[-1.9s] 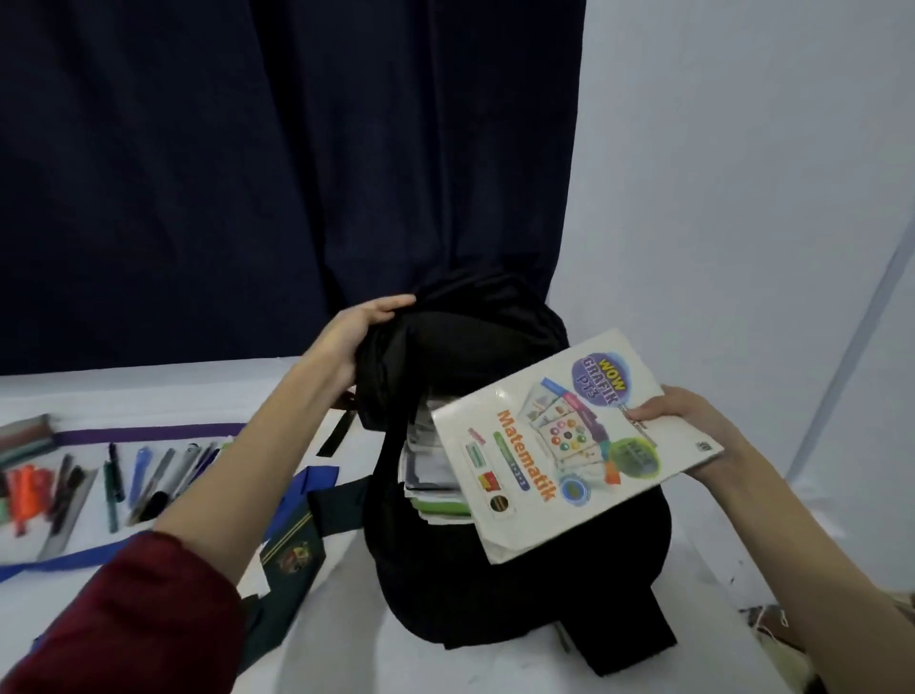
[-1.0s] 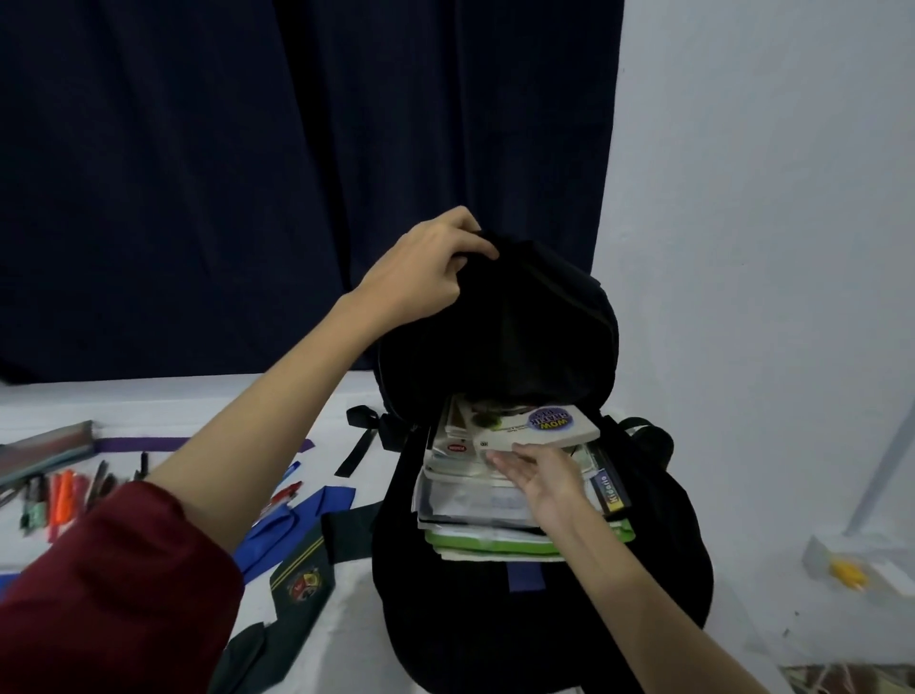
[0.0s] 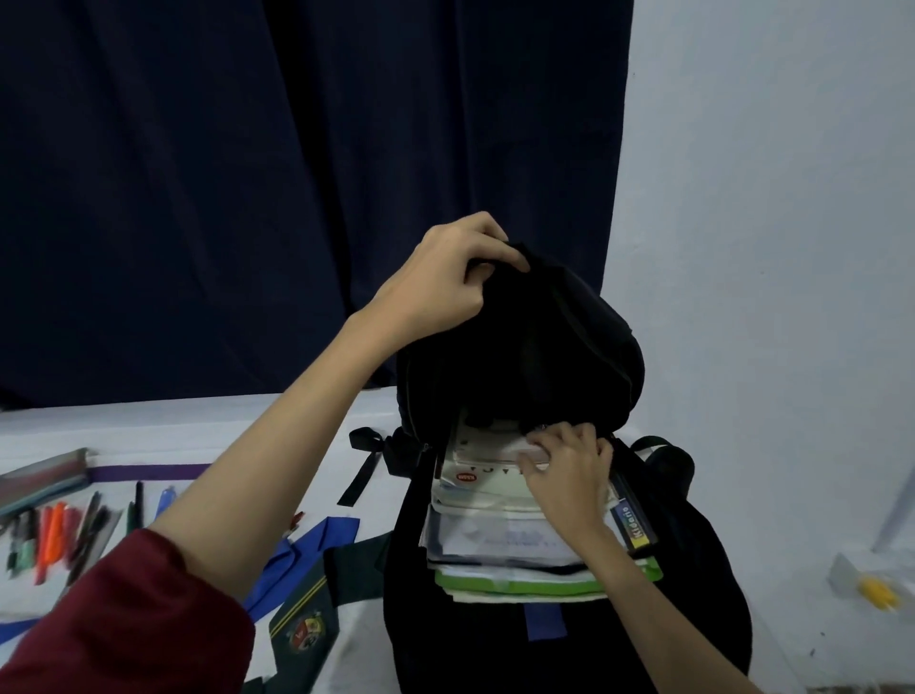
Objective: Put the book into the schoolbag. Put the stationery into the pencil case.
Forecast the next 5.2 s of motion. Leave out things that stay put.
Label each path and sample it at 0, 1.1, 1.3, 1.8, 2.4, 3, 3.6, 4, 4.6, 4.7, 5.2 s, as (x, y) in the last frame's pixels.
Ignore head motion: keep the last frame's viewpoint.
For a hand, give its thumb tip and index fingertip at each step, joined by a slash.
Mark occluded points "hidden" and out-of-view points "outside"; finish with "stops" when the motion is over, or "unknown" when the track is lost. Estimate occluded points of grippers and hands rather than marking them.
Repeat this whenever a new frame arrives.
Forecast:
white Matematik book: (503, 441) (509, 461) (509, 461) hidden hidden hidden hidden hidden hidden hidden hidden
black schoolbag: (550, 494) (555, 506) (561, 534) (548, 530) (560, 510) stops
mesh pencil case with blue zip: (43, 481) (43, 481) (43, 481) (43, 481) (43, 481) outside outside outside (77, 543) (101, 539) (131, 548)
left hand: (479, 264)/(526, 269) (470, 308)/(506, 294) (478, 391)/(514, 387) (527, 688)/(544, 665) (183, 566)/(198, 557) outside outside outside outside/(13, 495) outside/(23, 483) (35, 538)/(116, 512)
right hand: (519, 452)/(531, 446) (515, 476)/(529, 467) (570, 459)/(623, 434) (676, 673)/(652, 662) (278, 581)/(285, 591) outside (35, 491)/(32, 484) outside/(0, 378) (50, 471)/(28, 473) (61, 469)/(34, 473) (101, 469)/(103, 472)

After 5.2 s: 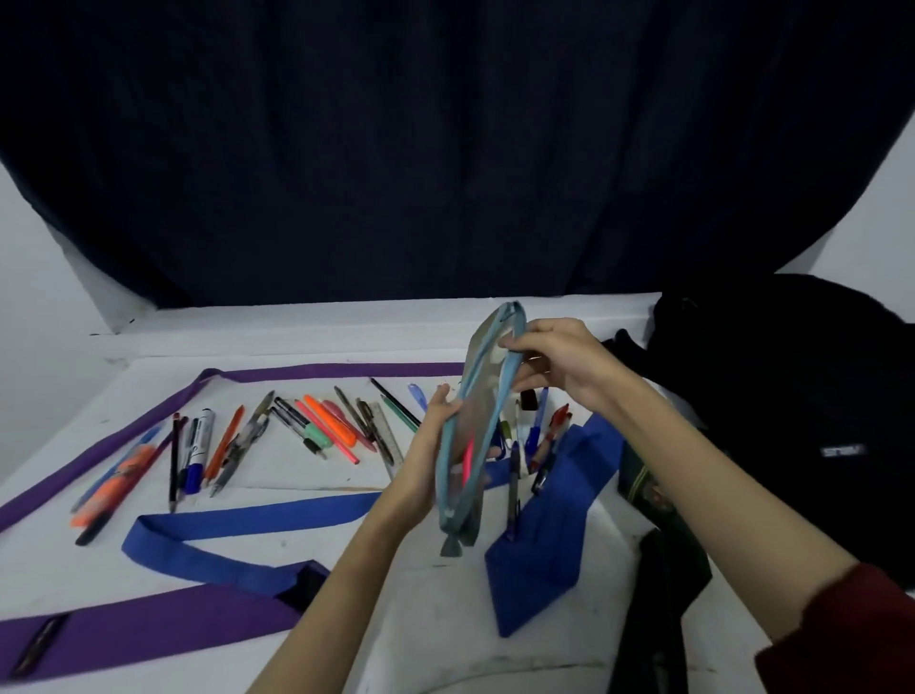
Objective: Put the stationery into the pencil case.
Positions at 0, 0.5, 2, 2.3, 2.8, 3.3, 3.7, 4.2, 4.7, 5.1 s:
mesh pencil case with blue zip: (479, 426) (492, 422) (464, 417) (468, 423) (462, 424) (474, 423) (469, 434) (458, 430) (443, 426) (434, 426)
red pen: (550, 434) (550, 434) (550, 434) (548, 427) (557, 341) (469, 411) (458, 426) (437, 406) (426, 407) (418, 408)
silver and black pen: (545, 469) (545, 469) (545, 469) (557, 402) (584, 344) (514, 363) (489, 368) hidden hidden hidden
left hand: (477, 406)/(469, 393) (501, 412)/(490, 379) (459, 396)/(454, 375) (471, 400)/(452, 383) (463, 413)/(469, 404) (474, 407)/(457, 388) (462, 420)/(454, 399) (445, 425)/(428, 383) (434, 419)/(413, 383) (421, 408)/(411, 388)
right hand: (501, 346)/(500, 349) (514, 352)/(523, 349) (560, 411)/(565, 422) (540, 412)/(557, 425) (558, 329)/(559, 339) (491, 362)/(489, 378) (476, 344)/(481, 363) (472, 365)/(475, 368) (542, 406)/(554, 427) (538, 422)/(553, 423)

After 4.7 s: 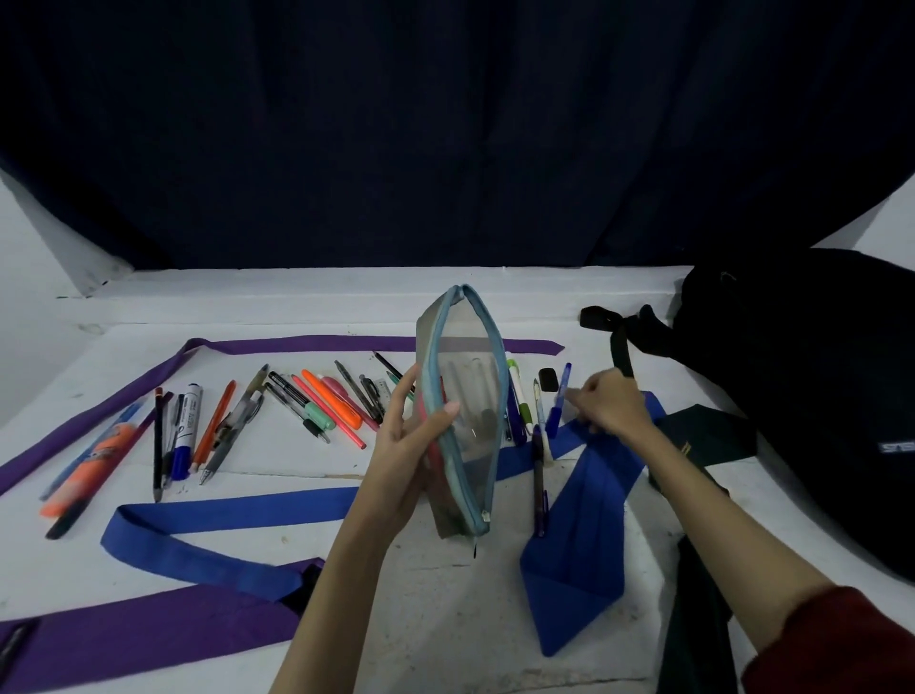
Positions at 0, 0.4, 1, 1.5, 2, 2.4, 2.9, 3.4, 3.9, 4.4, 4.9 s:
red pen: (446, 391) (437, 392) (446, 392) (444, 389) (447, 389) (449, 389) (429, 392) (428, 394) (426, 392) hidden hidden
blue ballpoint pen: (558, 401) (567, 401) (541, 434) (555, 391) (497, 356) (476, 389) (444, 418) (441, 419) (433, 413) (448, 418) (452, 421)
dark pen with purple tip: (539, 481) (539, 481) (539, 481) (560, 445) (468, 396) hidden hidden hidden hidden hidden hidden
thin white pencil: (540, 415) (540, 415) (540, 415) (542, 403) (564, 440) (562, 435) (560, 431) (545, 371) (529, 360) (491, 353) (463, 388)
white and green pen: (520, 392) (520, 392) (520, 392) (520, 392) (520, 392) (520, 392) (520, 392) (520, 392) (516, 380) (465, 391) hidden
left hand: (457, 406)/(429, 363) (442, 393)/(426, 368) (443, 404)/(429, 367) (443, 400)/(429, 367) (462, 400)/(438, 366) (449, 401)/(434, 366) (426, 395)/(413, 367) (424, 395)/(414, 369) (423, 393)/(412, 369) (445, 393)/(426, 369) (440, 397)/(428, 367)
right hand: (566, 389)/(578, 412) (561, 406)/(578, 407) (528, 457)/(547, 443) (539, 408)/(555, 413) (479, 373)/(484, 381) (462, 334)/(467, 339) (551, 372)/(550, 376) (540, 373)/(543, 394) (517, 382)/(526, 390) (464, 397)/(479, 401) (470, 368)/(465, 357)

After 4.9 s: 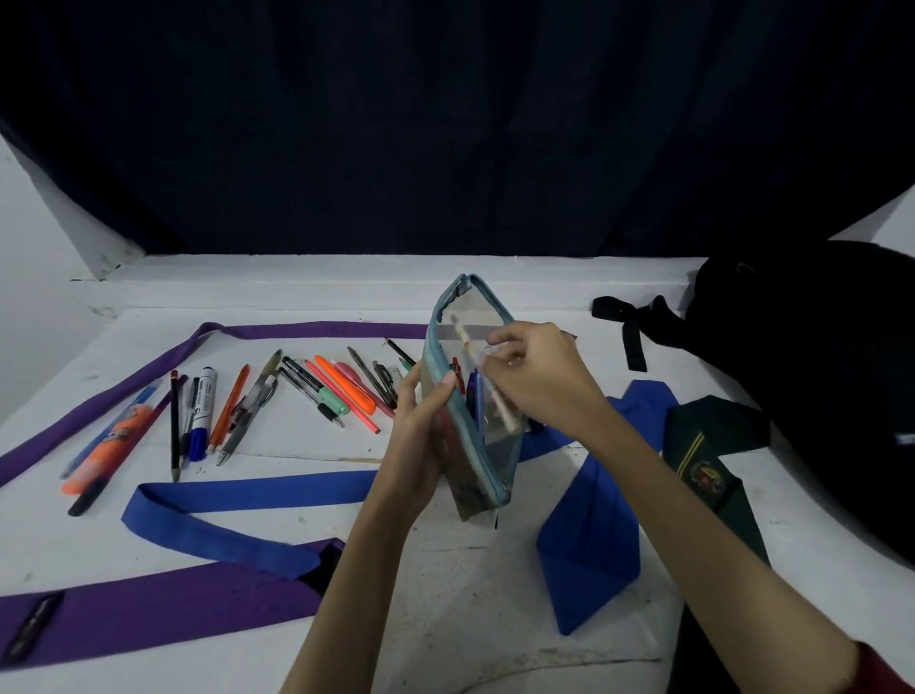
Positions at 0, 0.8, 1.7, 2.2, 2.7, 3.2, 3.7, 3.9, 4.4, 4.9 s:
mesh pencil case with blue zip: (473, 398) (448, 389) (461, 390) (467, 393) (453, 395) (433, 386) (444, 393) (447, 396) (418, 394) (418, 393)
blue ballpoint pen: (478, 402) (449, 395) (462, 396) (468, 391) hidden hidden hidden hidden hidden hidden
thick purple pen: hidden (521, 380) (570, 297) (498, 310) (453, 379) (437, 381) (444, 387) (450, 390) (427, 387) (426, 386)
clear white pen: (515, 404) (515, 404) (531, 310) (457, 386) hidden hidden hidden hidden hidden hidden
black eraser: (561, 367) (561, 367) (561, 367) (561, 367) (561, 367) (559, 368) (455, 302) (428, 322) (396, 343) (394, 343)
white marker with black cap: hidden (492, 392) (492, 392) (492, 392) (492, 392) (492, 392) (492, 392) (492, 392) (492, 392) (475, 362)
left hand: (460, 381)/(445, 352) (435, 368)/(414, 351) (440, 374)/(425, 352) (446, 381)/(434, 352) (433, 375)/(423, 350) (412, 365)/(398, 348) (419, 373)/(409, 353) (423, 370)/(418, 354) (390, 368)/(396, 360) (388, 368)/(393, 360)
right hand: (490, 353)/(484, 342) (523, 392)/(534, 398) (527, 314)/(530, 327) (481, 344)/(485, 338) (461, 367)/(446, 366) (559, 385)/(549, 372) (446, 311)/(466, 280) (433, 331)/(434, 314) (492, 362)/(510, 377) (473, 370)/(494, 378)

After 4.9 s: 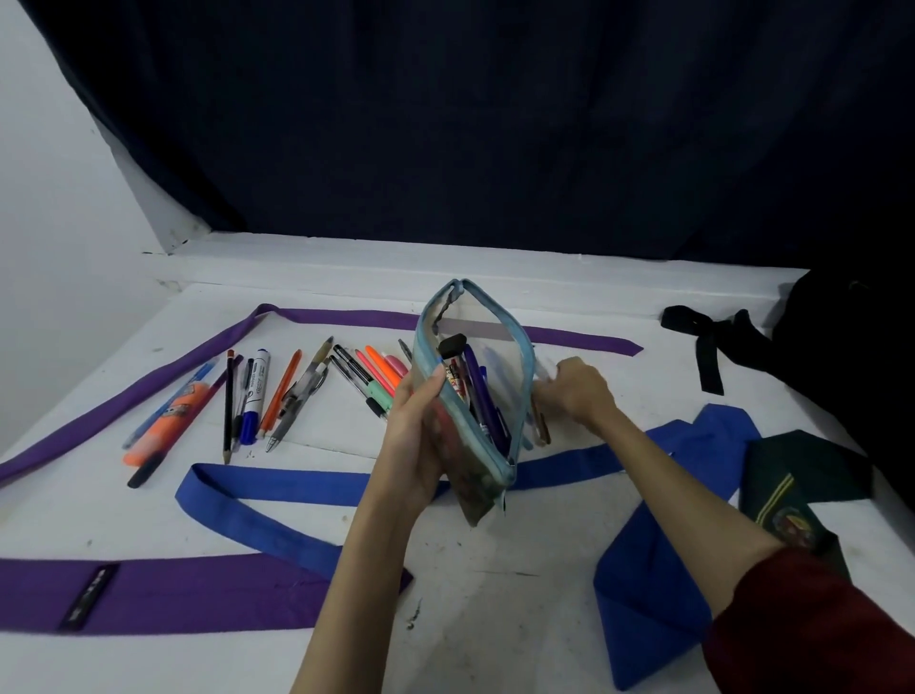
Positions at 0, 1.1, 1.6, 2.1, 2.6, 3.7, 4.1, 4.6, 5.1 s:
mesh pencil case with blue zip: (473, 401) (519, 401) (511, 400) (456, 361) (412, 369) (437, 373) (464, 373) (439, 374) (451, 377)
thick purple pen: (485, 396) (527, 398) (520, 398) (473, 362) (423, 369) (444, 374) (472, 372) (448, 369) (459, 374)
black eraser: (452, 345) (499, 338) (495, 339) hidden hidden hidden hidden hidden hidden
white marker with black cap: (543, 378) (627, 328) (527, 350) (439, 368) (374, 352) (387, 346) (422, 347) (398, 349) (412, 357)
grey and brown pen: (539, 418) (513, 398) (493, 393) (469, 386) (403, 376) hidden hidden hidden hidden
light blue pen: hidden hidden hidden hidden (502, 376) (520, 372) (557, 382) (526, 394) (574, 279)
thin black pen: hidden hidden hidden hidden (502, 384) (502, 384) (572, 400) (539, 400) (601, 290)
green and teal pen: hidden hidden hidden hidden (523, 403) (523, 403) (523, 403) (523, 392) (590, 284)
left hand: (446, 373)/(448, 362) (498, 388)/(484, 345) (488, 384)/(476, 345) (478, 400)/(440, 335) (422, 371)/(384, 324) (438, 388)/(411, 344) (474, 397)/(433, 331) (443, 393)/(402, 329) (456, 385)/(405, 334)
right hand: (529, 377)/(550, 387) (572, 287)/(557, 311) (561, 307)/(579, 293) (512, 315)/(502, 327) (511, 382)/(526, 393) (525, 384)/(538, 391) (564, 406)/(574, 406) (516, 409)/(546, 414) (557, 308)/(556, 329)

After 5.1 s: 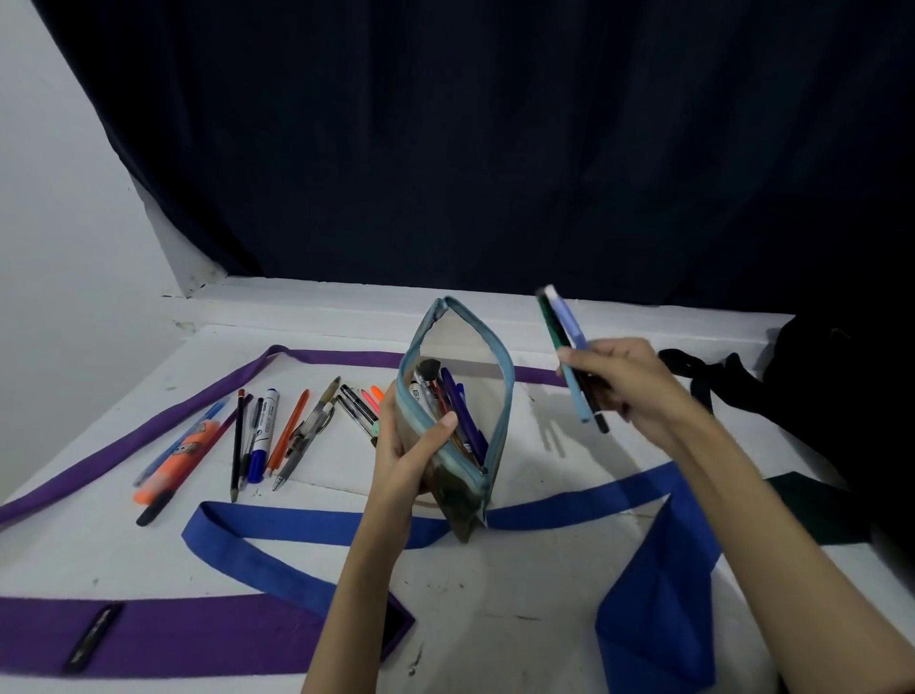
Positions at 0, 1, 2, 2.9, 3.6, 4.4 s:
mesh pencil case with blue zip: (455, 418) (486, 428) (496, 429) (424, 388) (330, 395) (308, 395)
white marker with black cap: (422, 401) hidden hidden (397, 383) (301, 380) (280, 384)
light blue pen: (569, 326) (484, 331) (487, 415) (420, 385) (321, 388) (297, 389)
thin black pen: (575, 362) (456, 425) hidden hidden hidden hidden
green and teal pen: (566, 358) (477, 440) (492, 424) (463, 376) (228, 326) (36, 285)
left hand: (460, 425)/(411, 376) (494, 433)/(451, 376) (496, 432)/(453, 379) (399, 382)/(390, 347) (317, 403)/(313, 351) (291, 410)/(287, 357)
right hand: (554, 353)/(554, 373) (501, 364)/(497, 374) (470, 408)/(496, 432) (474, 349)/(461, 341) (448, 436)/(455, 439) (414, 418)/(425, 421)

